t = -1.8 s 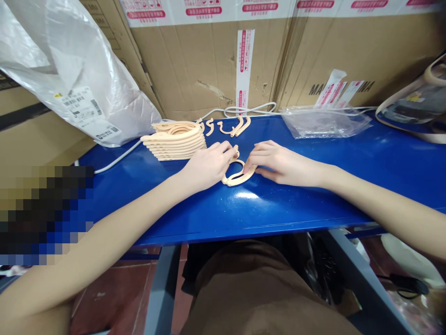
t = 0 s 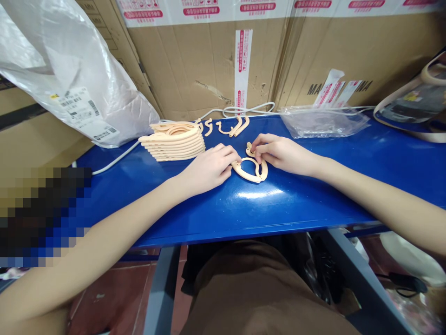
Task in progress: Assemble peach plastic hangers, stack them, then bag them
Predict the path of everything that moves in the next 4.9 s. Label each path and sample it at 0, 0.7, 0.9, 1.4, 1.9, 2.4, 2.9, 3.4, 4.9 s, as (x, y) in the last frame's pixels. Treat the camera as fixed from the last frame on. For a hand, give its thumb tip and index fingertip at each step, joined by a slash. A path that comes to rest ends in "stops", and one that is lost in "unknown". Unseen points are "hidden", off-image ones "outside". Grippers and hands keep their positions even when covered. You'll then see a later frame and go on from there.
peach folding plastic hanger: (250, 168) (251, 169) (251, 169) (252, 170) (254, 174) (251, 159) (251, 163) (249, 165) (188, 118)
left hand: (231, 166)/(240, 164) (230, 166)/(243, 162) (230, 167)/(243, 163) (236, 173)/(250, 157) (249, 188)/(247, 155) (243, 178)/(241, 147) (246, 188)/(245, 150) (248, 190)/(248, 146) (195, 133)/(192, 107)
right hand: (263, 156)/(262, 166) (263, 154)/(260, 163) (261, 152)/(257, 157) (254, 156)/(254, 154) (252, 154)/(252, 153) (256, 157)/(264, 164) (256, 154)/(258, 164) (254, 161)/(251, 160) (252, 158)/(250, 159)

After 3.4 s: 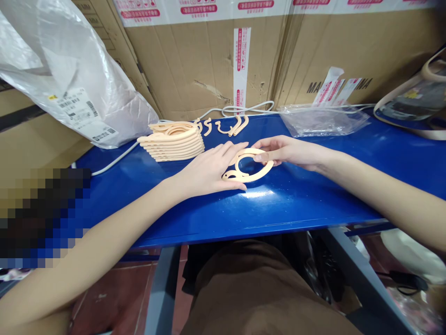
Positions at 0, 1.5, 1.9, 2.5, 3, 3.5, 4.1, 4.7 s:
peach folding plastic hanger: (248, 165) (187, 119) (169, 124) (173, 125) (170, 127) stops
left hand: (247, 190)/(247, 145) (193, 133)/(190, 107) (175, 137)/(173, 115) (177, 135)/(177, 115) (156, 140)/(152, 108) (150, 138)/(151, 116) (151, 136)/(153, 114) (152, 138)/(155, 117)

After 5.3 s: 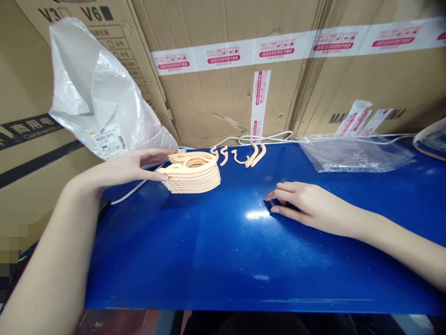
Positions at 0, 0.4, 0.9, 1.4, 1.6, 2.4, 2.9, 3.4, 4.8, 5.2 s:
curved peach hanger arm: (254, 154) (254, 154) (254, 154) (254, 154) (254, 154) (254, 154) hidden hidden (275, 198) (276, 199)
curved peach hanger arm: (260, 155) (260, 155) (260, 155) (260, 155) (260, 155) (260, 155) hidden hidden (277, 192) (278, 193)
left hand: (169, 176)/(176, 151) (167, 177)/(175, 151) (168, 177)/(176, 151) (171, 177)/(176, 150) (172, 177)/(177, 150) (245, 203)/(250, 185) (249, 171)/(244, 155) (240, 161)/(231, 151) (258, 205)/(258, 196) (258, 207)/(259, 203)
right hand: (273, 209)/(266, 203) (272, 209)/(266, 203) (273, 209)/(266, 202) (273, 210)/(266, 202) (273, 210)/(266, 203) (273, 196)/(269, 192) (256, 160)/(253, 153) (253, 162)/(251, 157) (278, 208)/(274, 202) (281, 205)/(273, 201)

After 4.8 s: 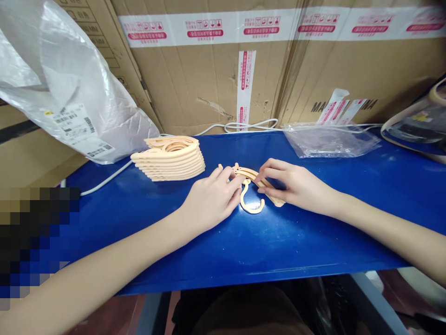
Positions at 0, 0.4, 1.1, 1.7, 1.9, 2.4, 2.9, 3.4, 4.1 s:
peach plastic hanger hook: (249, 205) (249, 205) (249, 205) (252, 213) (242, 206) (251, 200) (288, 156) (283, 156) (276, 168)
left hand: (240, 188)/(241, 181) (240, 190)/(242, 187) (234, 193)/(243, 187) (232, 191)/(243, 182) (230, 192)/(241, 180) (230, 188)/(243, 182) (232, 187)/(242, 181) (239, 191)/(245, 182) (250, 208)/(260, 191)
right hand: (260, 190)/(256, 186) (262, 187)/(256, 184) (278, 179)/(256, 178) (259, 195)/(246, 190) (260, 196)/(254, 194) (266, 199)/(267, 201) (267, 176)/(273, 176) (269, 169)/(270, 170) (265, 179)/(267, 180)

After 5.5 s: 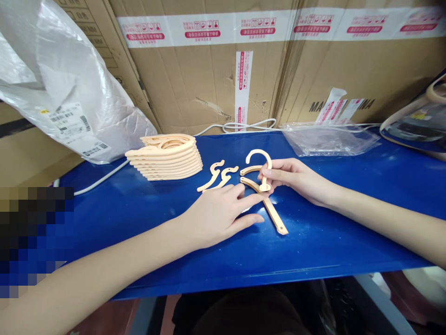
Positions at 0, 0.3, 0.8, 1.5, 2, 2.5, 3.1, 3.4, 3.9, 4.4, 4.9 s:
curved peach hanger arm: (268, 205) (241, 213) (246, 210) (251, 201) (248, 197) (246, 192) (251, 194) (250, 193) (244, 193) (248, 191) (250, 192)
left hand: (262, 217)/(268, 194) (263, 222)/(251, 211) (247, 217)/(253, 215) (246, 212)/(262, 192) (246, 205)/(259, 185) (243, 199)/(255, 186) (250, 200)/(260, 185) (252, 199)/(258, 184) (249, 196)/(246, 197) (246, 197)/(256, 180) (249, 200)/(261, 179)
right hand: (261, 173)/(258, 180) (261, 175)/(254, 171) (263, 169)/(254, 153) (261, 173)/(254, 174) (261, 179)/(255, 180) (262, 173)/(257, 173) (263, 175)/(255, 172) (262, 178)/(252, 172) (260, 181)/(255, 178) (263, 175)/(258, 174) (263, 176)/(259, 174)

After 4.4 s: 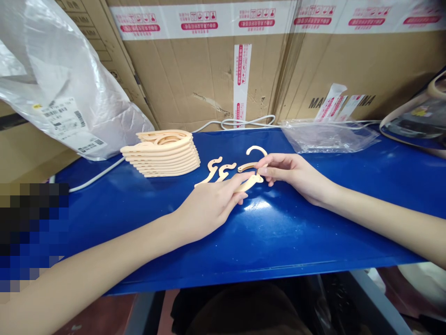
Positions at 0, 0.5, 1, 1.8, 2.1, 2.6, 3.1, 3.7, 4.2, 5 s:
left hand: (243, 193)/(254, 177) (246, 197)/(258, 175) (245, 197)/(258, 175) (245, 198)/(260, 177) (244, 197)/(262, 178) (240, 194)/(260, 181) (243, 189)/(251, 189) (241, 187)/(244, 185) (245, 193)/(257, 179) (247, 195)/(262, 177)
right hand: (259, 172)/(256, 170) (260, 173)/(256, 170) (261, 171)/(254, 168) (258, 174)/(251, 177) (257, 176)/(253, 179) (257, 175)/(256, 178) (256, 178)/(255, 180) (259, 170)/(257, 168) (261, 172)/(257, 168) (261, 171)/(259, 174)

